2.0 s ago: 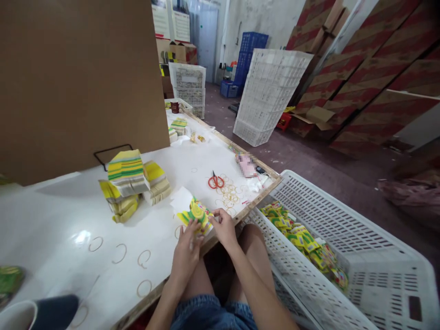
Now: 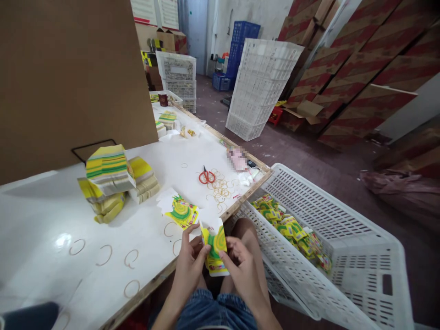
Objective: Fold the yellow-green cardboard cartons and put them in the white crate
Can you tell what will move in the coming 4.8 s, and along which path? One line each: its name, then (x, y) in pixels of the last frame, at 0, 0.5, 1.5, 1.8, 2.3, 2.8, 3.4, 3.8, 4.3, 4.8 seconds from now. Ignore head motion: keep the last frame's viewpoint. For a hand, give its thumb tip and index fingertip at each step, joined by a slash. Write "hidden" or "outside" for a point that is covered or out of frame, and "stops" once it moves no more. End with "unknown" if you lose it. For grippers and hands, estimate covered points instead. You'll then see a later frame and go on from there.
yellow-green cardboard carton: (215, 247) (225, 272) (226, 269) (279, 212) hidden hidden hidden hidden hidden hidden
yellow-green cardboard carton: (181, 211) (181, 211) (181, 211) (181, 211) (179, 214) (195, 244) (205, 253) (206, 247) (214, 275) (213, 264)
left hand: (211, 243)/(202, 225) (223, 268)/(222, 247) (225, 260)/(223, 238) (204, 240)/(204, 224) (189, 238)/(195, 228) (191, 241)/(200, 226) (205, 246)/(211, 234) (206, 244)/(194, 223) (216, 269)/(213, 243) (214, 258)/(215, 239)
right hand: (219, 251)/(220, 248) (232, 248)/(228, 256) (227, 250)/(226, 238) (271, 227)/(269, 219) (193, 213)/(194, 210) (211, 239)/(211, 235) (215, 250)/(214, 247) (216, 250)/(218, 243) (224, 248)/(221, 258) (221, 254)/(218, 239)

